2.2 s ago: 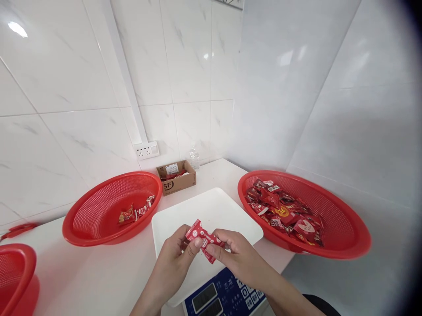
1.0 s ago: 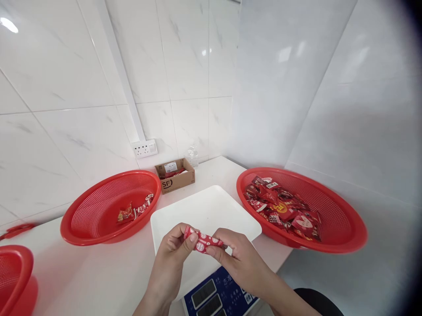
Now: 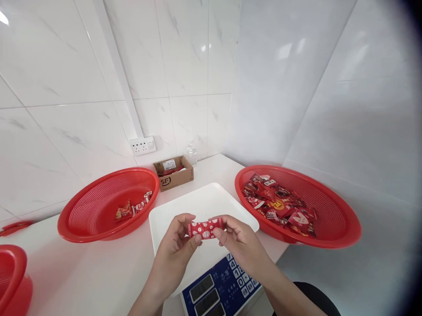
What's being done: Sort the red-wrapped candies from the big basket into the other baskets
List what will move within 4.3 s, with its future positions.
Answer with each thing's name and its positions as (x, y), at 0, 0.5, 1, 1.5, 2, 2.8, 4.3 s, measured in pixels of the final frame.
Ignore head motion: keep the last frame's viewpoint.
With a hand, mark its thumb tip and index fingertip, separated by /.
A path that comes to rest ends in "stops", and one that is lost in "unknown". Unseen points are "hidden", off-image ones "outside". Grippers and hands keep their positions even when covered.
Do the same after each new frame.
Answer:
red candy with white dots: (206, 229) (208, 232) (207, 238) (204, 234) (201, 236) (203, 236) (198, 233)
left hand: (201, 232)/(195, 220) (206, 237)/(202, 232) (210, 240)/(208, 241) (207, 236)/(202, 240) (202, 234)/(196, 249) (198, 231)/(196, 223) (192, 225)/(190, 240)
right hand: (214, 225)/(209, 225) (210, 231)/(208, 231) (210, 234)/(211, 244) (208, 231)/(210, 241) (206, 235)/(204, 242) (213, 238)/(201, 229) (195, 238)/(194, 245)

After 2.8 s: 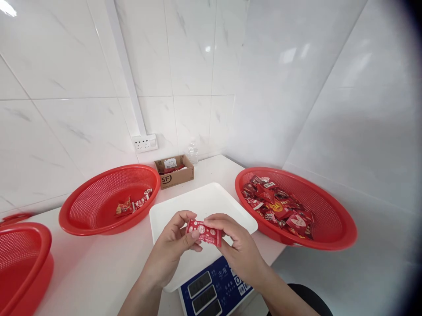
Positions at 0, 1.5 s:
left hand: (199, 227)/(197, 220) (193, 221)/(191, 237)
right hand: (213, 236)/(202, 225) (196, 234)/(195, 242)

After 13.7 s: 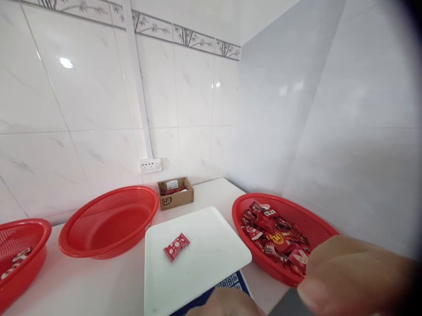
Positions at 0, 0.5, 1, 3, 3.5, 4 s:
clear plastic bottle: hidden hidden (198, 231) (193, 176) stops

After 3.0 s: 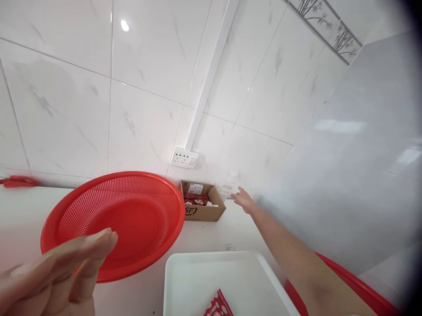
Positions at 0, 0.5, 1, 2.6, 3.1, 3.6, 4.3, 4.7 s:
empty red plastic basket: (117, 225) (117, 225) (117, 234) (140, 241) stops
right hand: (230, 189)/(232, 187) (317, 303)/(296, 268) outside outside outside outside outside outside

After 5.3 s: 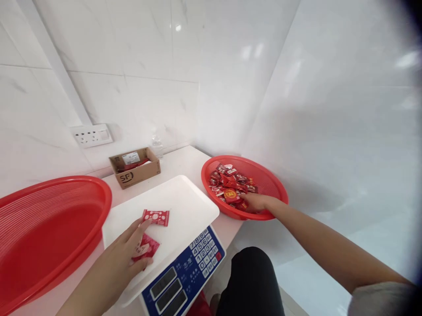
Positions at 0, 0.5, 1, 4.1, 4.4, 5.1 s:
pink and white candy packet: (145, 248) (133, 242) (96, 242) hidden (107, 239) (95, 246)
small red candy with yellow lettering: hidden (237, 182) (156, 241) stops
red candy with black and white lettering: hidden (230, 185) (177, 203) (165, 209) stops
dark red wrapped candy: hidden hidden hidden hidden (243, 177) (179, 225)
left hand: (144, 250)/(150, 219) (137, 234)/(139, 220) (96, 232)/(83, 213) unknown
right hand: (247, 213)/(238, 200) (235, 185)/(231, 180) (175, 213)/(164, 200) (240, 206)/(240, 205) (243, 184)/(240, 177) (173, 212)/(166, 211)

